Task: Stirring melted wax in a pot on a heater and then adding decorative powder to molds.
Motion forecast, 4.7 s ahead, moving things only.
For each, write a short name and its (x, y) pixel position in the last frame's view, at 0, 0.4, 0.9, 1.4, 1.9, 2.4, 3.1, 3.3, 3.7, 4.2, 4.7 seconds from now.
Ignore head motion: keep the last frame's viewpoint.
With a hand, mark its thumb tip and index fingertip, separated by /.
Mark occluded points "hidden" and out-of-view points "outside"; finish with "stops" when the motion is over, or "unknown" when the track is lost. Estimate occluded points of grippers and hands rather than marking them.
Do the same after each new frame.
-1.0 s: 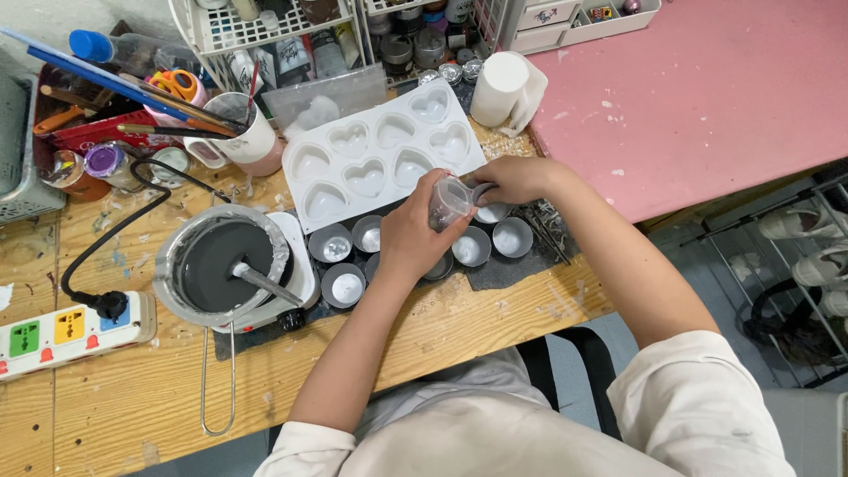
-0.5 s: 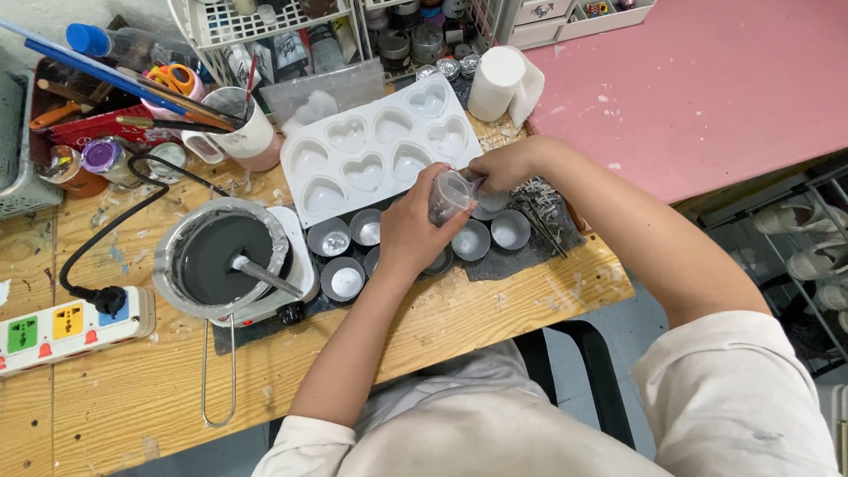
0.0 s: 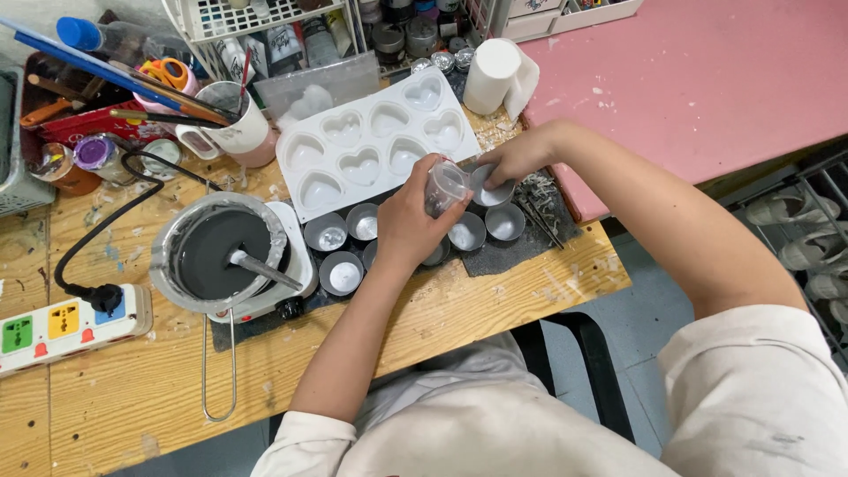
small grey metal cup mold: (492, 186) (492, 156) (492, 167) (486, 183) (485, 186) (485, 186) (484, 186) (485, 173) (507, 137) (499, 134) (499, 134)
right hand: (488, 188)/(475, 167) (489, 149)/(483, 151) (488, 159)/(488, 159) (486, 179)/(484, 173) (489, 164)/(501, 158) (486, 137)/(494, 119) (485, 179)/(487, 168) (489, 160)/(494, 152) (518, 132)/(526, 126) (485, 173)/(488, 159) (477, 150)/(484, 143)

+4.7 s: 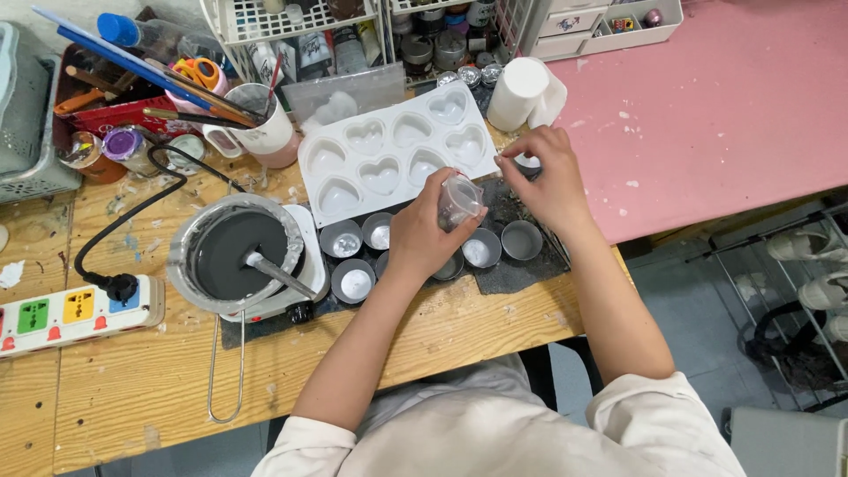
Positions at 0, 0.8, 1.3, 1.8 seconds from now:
left hand: (485, 215)/(453, 170) (448, 191)/(455, 183) (453, 187)/(453, 183) (450, 183)/(452, 180)
right hand: (501, 166)/(509, 159) (480, 190)/(476, 183) (476, 190)/(470, 183) (472, 185)/(466, 179)

